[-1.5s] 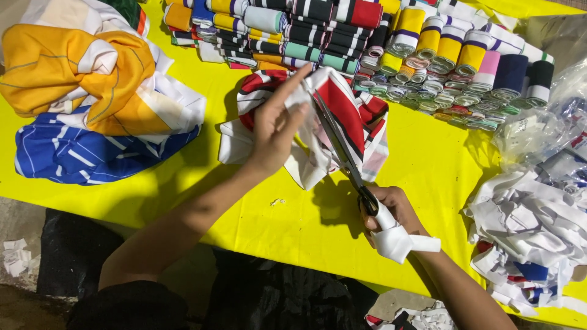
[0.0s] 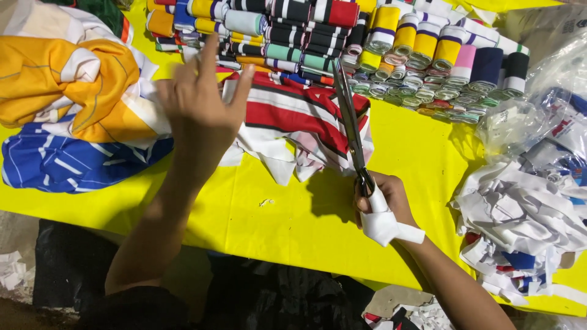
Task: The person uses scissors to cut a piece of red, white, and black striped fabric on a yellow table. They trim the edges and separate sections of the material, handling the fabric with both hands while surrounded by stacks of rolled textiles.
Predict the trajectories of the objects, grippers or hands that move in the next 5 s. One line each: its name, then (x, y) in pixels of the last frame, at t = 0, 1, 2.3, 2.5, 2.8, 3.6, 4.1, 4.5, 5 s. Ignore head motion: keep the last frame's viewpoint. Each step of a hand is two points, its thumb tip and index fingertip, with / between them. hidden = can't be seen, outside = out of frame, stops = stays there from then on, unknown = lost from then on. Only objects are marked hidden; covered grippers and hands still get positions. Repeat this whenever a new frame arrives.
large black tailor scissors: (359, 162) (360, 153) (357, 149) (355, 152) (367, 143) (375, 139) (369, 138) (363, 139) (405, 140)
left hand: (249, 65)/(219, 42) (339, 175)/(336, 173) (320, 166)/(332, 156) (322, 160)/(324, 161) (335, 187)/(332, 181) (311, 129)/(315, 123) (321, 178)/(329, 158) (322, 159)/(324, 157) (336, 212)/(328, 192)
right hand: (358, 199)/(359, 207) (345, 191)/(355, 182) (338, 191)/(350, 180) (340, 193)/(352, 183) (350, 183)/(361, 180) (343, 185)/(351, 178) (350, 184)/(359, 177) (345, 185)/(356, 178) (373, 161)/(376, 175)

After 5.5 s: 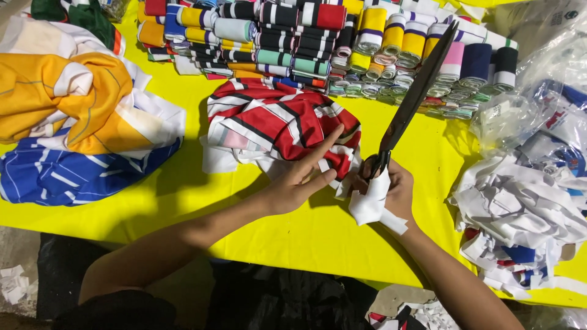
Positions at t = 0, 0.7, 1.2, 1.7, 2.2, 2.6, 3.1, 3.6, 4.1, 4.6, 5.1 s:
large black tailor scissors: (391, 138) (380, 135) (377, 134) (321, 175) (314, 179) (327, 168) (329, 189) (333, 209) (347, 163) (349, 109) (340, 117)
red, white and black striped fabric: (283, 128) (277, 125) (276, 125) (272, 124) (271, 121) (282, 120) (287, 128) (277, 131) (272, 139) (269, 134) (266, 133)
left hand: (336, 177)/(347, 134) (335, 170)/(335, 137) (326, 161)/(325, 126) (279, 107)/(266, 81) (266, 90)/(252, 66) (280, 83)/(264, 58) (286, 98)/(270, 77) (274, 116)/(261, 92) (286, 153)/(278, 132) (285, 167)/(284, 138) (285, 164)/(285, 146)
right hand: (363, 164)/(364, 177) (347, 177)/(355, 177) (348, 178)/(357, 180) (360, 221)/(338, 231) (349, 223)/(334, 233) (352, 196)/(333, 192) (370, 194)/(334, 234) (377, 218)/(345, 259) (355, 190)/(374, 171) (322, 159)/(328, 141) (305, 169)/(315, 154)

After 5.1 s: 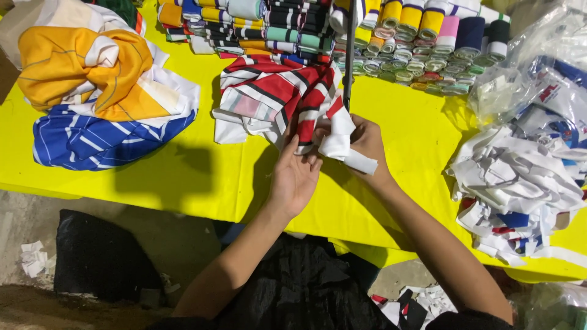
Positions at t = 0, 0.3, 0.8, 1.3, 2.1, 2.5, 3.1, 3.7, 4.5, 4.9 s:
large black tailor scissors: (348, 84) (352, 85) (339, 104) (342, 122) (345, 119) (337, 113) stops
red, white and black striped fabric: (280, 101) (280, 103) (280, 104) (300, 116) (281, 97) stops
yellow fabric strip with purple and white edge: hidden hidden (315, 64) (322, 52) (297, 93) (328, 128) (336, 136) (346, 148) (333, 162) (340, 160)
left hand: (296, 138)/(296, 122) (296, 149)/(290, 121) (316, 149)/(331, 128) (308, 64)/(317, 55) (279, 76)/(286, 73) (327, 107)/(319, 109) (359, 139)/(347, 143) (346, 183)/(348, 192) (323, 136)/(328, 141) (343, 144)/(351, 145)
right hand: (315, 140)/(324, 127) (325, 145)/(332, 127) (332, 172)/(332, 154) (339, 176)/(346, 172) (375, 157)/(375, 132) (336, 144)/(349, 99) (346, 96)/(346, 99) (366, 78)/(360, 80) (328, 177)/(325, 162) (339, 119)/(337, 156)

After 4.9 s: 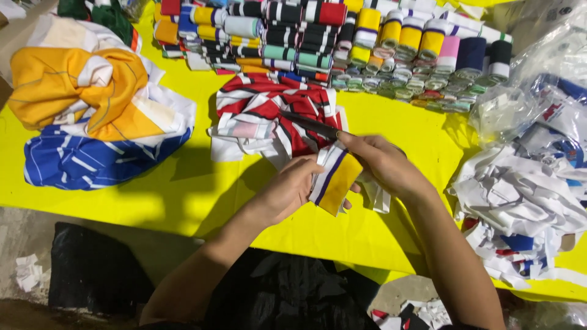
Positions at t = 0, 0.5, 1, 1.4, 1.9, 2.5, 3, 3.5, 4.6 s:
yellow fabric strip with purple and white edge: (335, 179) (328, 168) (330, 176) (326, 184) (331, 167) (328, 171) (330, 163) (330, 159) (329, 151)
left hand: (338, 163)/(346, 162) (322, 169)/(321, 182) (327, 181)/(331, 187) (328, 181)/(333, 185) (332, 163)/(338, 156) (327, 173)/(340, 158) (331, 155)/(335, 165) (329, 160)/(331, 160) (323, 156)/(323, 121)
right hand: (333, 138)/(332, 174) (339, 142)/(341, 140) (341, 149)/(337, 138) (330, 165)/(330, 153) (332, 150)/(333, 147) (334, 157)/(332, 148) (333, 151)/(335, 144) (333, 156)/(329, 141) (338, 152)/(334, 144)

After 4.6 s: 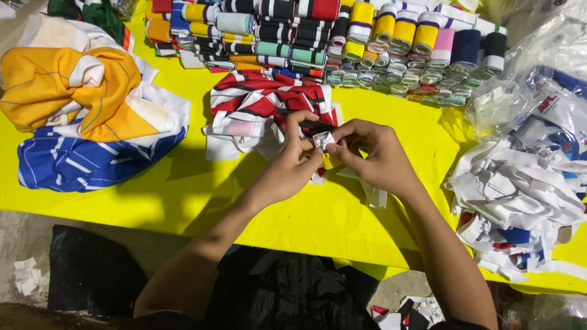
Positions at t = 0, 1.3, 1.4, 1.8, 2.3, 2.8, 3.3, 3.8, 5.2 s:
large black tailor scissors: (327, 129) (327, 129) (327, 129) (327, 129) (338, 135) (339, 140) (336, 137) (346, 128) (349, 122)
red, white and black striped fabric: (268, 113) (268, 113) (268, 113) (268, 113) (278, 125) (276, 125) (273, 122) (272, 119) (270, 131)
yellow fabric strip with purple and white edge: (325, 149) (371, 23) (372, 22) (366, 19) stops
left hand: (319, 154)/(318, 120) (353, 34)/(357, 12) (355, 38)/(359, 17) (340, 68)/(343, 48) (283, 136)/(279, 114) (278, 132)/(276, 116) (264, 123)/(268, 117) (246, 136)/(246, 126) (249, 166)/(250, 166)
right hand: (334, 151)/(330, 143) (365, 9)/(377, 18) (368, 12)/(373, 12) (385, 44)/(393, 43) (378, 165)/(377, 141) (368, 171)/(372, 158) (371, 189)/(372, 163) (363, 183)/(368, 170) (367, 167)/(371, 145)

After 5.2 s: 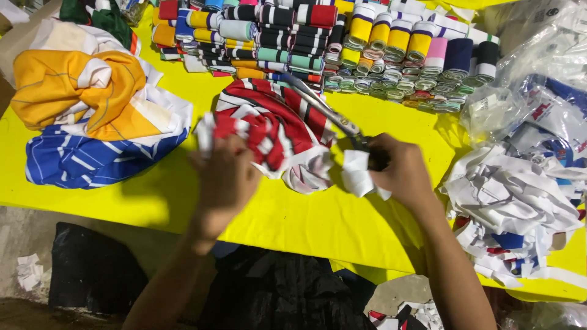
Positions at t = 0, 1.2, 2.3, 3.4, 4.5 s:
red, white and black striped fabric: (268, 133) (264, 133) (289, 154) (286, 162) (278, 175)
left hand: (247, 167)/(248, 167) (315, 167)/(301, 131) (294, 151)/(279, 110) (254, 138)/(261, 128) (290, 134)/(300, 137)
right hand: (362, 170)/(366, 149) (320, 170)/(325, 146) (347, 141)/(333, 136) (328, 141)/(331, 126) (312, 163)/(311, 150)

